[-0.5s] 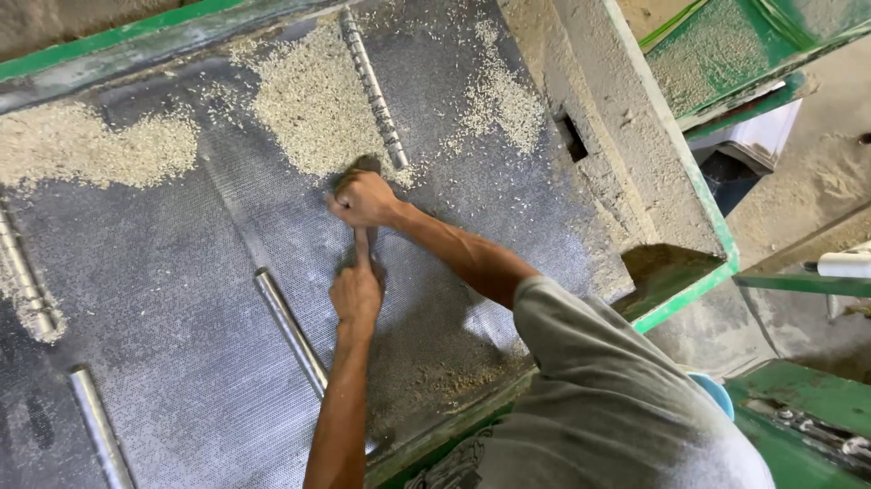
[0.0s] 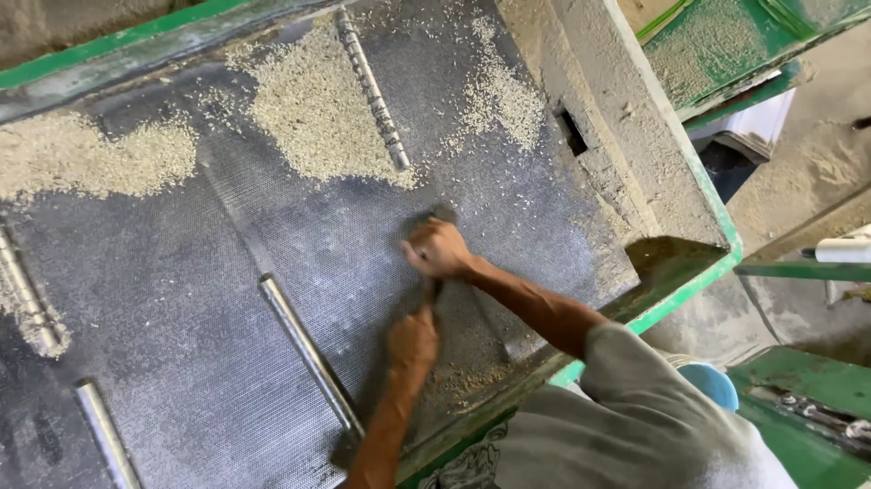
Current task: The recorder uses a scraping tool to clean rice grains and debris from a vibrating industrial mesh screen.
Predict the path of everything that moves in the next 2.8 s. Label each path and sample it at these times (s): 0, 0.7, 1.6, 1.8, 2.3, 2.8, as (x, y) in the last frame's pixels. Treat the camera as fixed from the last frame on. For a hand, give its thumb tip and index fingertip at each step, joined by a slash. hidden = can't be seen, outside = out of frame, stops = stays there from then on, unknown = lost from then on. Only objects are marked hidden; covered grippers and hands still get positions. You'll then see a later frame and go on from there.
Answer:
wooden-handled scraping brush: (430, 281) (447, 284) (402, 271) (343, 245) (447, 293) (422, 258)
left hand: (429, 313)/(421, 280) (447, 313)/(445, 277) (405, 313)/(394, 265) (359, 279)/(337, 244) (447, 328)/(444, 291) (422, 290)/(417, 249)
right hand: (405, 244)/(419, 255) (422, 246)/(435, 259) (380, 236)/(394, 248) (315, 220)/(339, 227) (429, 255)/(435, 262) (395, 219)/(402, 222)

